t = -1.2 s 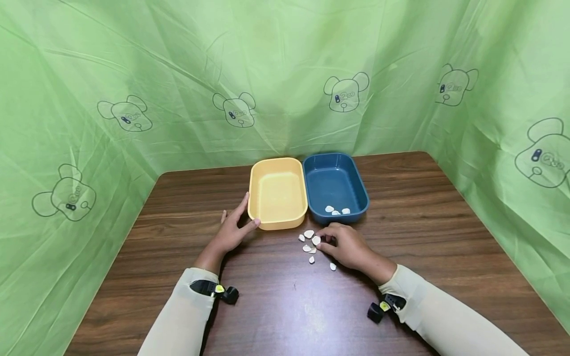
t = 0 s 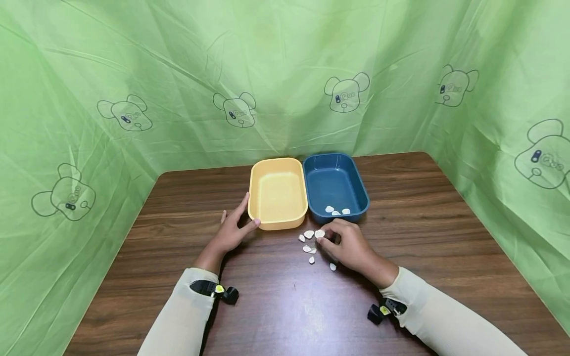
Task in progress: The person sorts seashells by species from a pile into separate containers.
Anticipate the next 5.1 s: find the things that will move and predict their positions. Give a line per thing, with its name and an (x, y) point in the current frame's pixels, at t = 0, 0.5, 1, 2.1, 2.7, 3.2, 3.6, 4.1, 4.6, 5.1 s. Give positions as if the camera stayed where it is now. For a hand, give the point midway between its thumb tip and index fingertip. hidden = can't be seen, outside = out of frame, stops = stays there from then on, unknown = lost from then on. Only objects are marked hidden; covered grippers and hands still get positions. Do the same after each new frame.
large white seashell: (320, 233) (323, 225) (334, 214) hidden hidden hidden hidden hidden hidden hidden
right hand: (319, 239) (323, 229) (333, 217) (349, 198) (344, 204) (331, 215) (320, 234) (315, 241) (312, 240) (309, 236)

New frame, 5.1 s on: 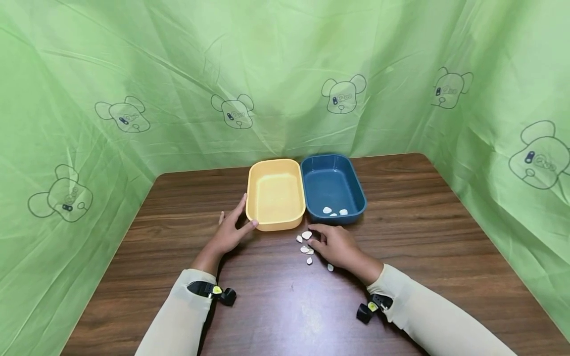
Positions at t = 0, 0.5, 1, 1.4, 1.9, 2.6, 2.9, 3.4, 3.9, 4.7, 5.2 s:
large white seashell: (306, 234) (306, 235) (306, 236) (307, 236) (309, 233) (309, 223) (315, 216) (329, 203) (335, 199) (334, 207) (334, 207)
right hand: (306, 236) (306, 237) (304, 238) (305, 239) (307, 238) (309, 227) (314, 219) (327, 207) (335, 202) (340, 197) (335, 201)

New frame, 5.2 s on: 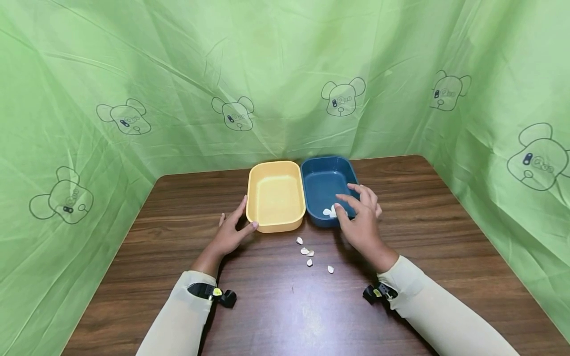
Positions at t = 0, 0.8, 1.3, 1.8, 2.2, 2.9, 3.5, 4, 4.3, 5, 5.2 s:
right hand: (335, 202) (320, 216) (313, 224) (306, 238) (304, 247) (308, 256) stops

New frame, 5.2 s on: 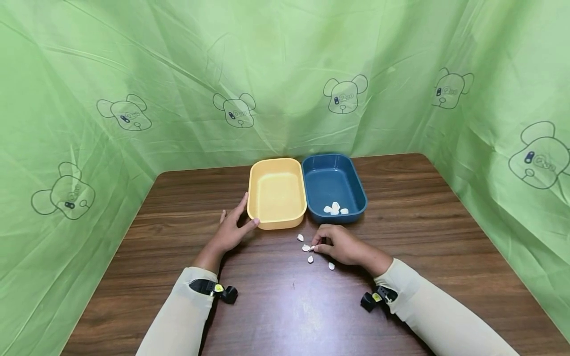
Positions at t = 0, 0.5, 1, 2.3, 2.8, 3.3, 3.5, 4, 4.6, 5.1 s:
small cream seashell: (313, 247) (312, 244) (312, 243) (308, 234) (305, 225) (299, 213) (297, 210) (294, 199) (291, 195) (291, 195)
right hand: (313, 251) (313, 248) (312, 246) (309, 237) (307, 226) (300, 215) (297, 212) (293, 201) (296, 203) (297, 211)

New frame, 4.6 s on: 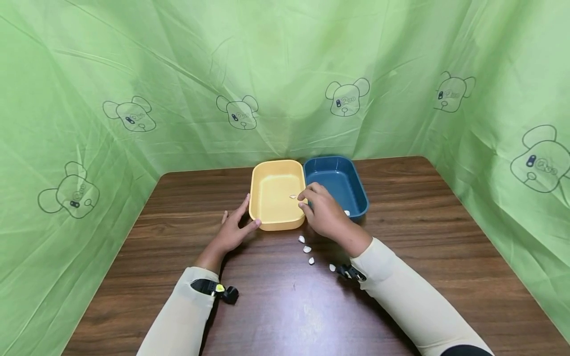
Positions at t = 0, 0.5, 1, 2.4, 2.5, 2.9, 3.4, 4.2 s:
right hand: (297, 203) (298, 212) (301, 225) (306, 251) stops

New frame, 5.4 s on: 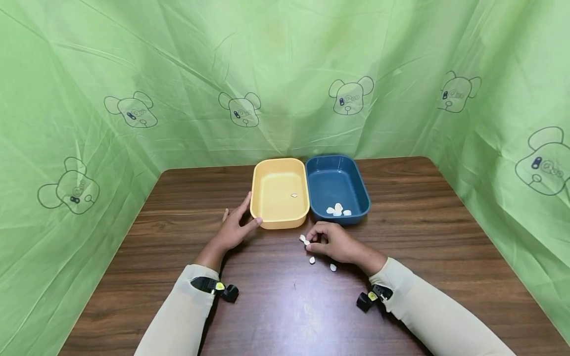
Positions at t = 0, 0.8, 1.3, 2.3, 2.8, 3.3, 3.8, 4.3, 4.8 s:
small white seashell: (306, 242) (306, 243) (306, 240) (301, 218) (298, 207) (289, 203) (280, 199) stops
right hand: (306, 248) (305, 248) (306, 245) (300, 222) (296, 210) (298, 199) (300, 203) (297, 220) (298, 235)

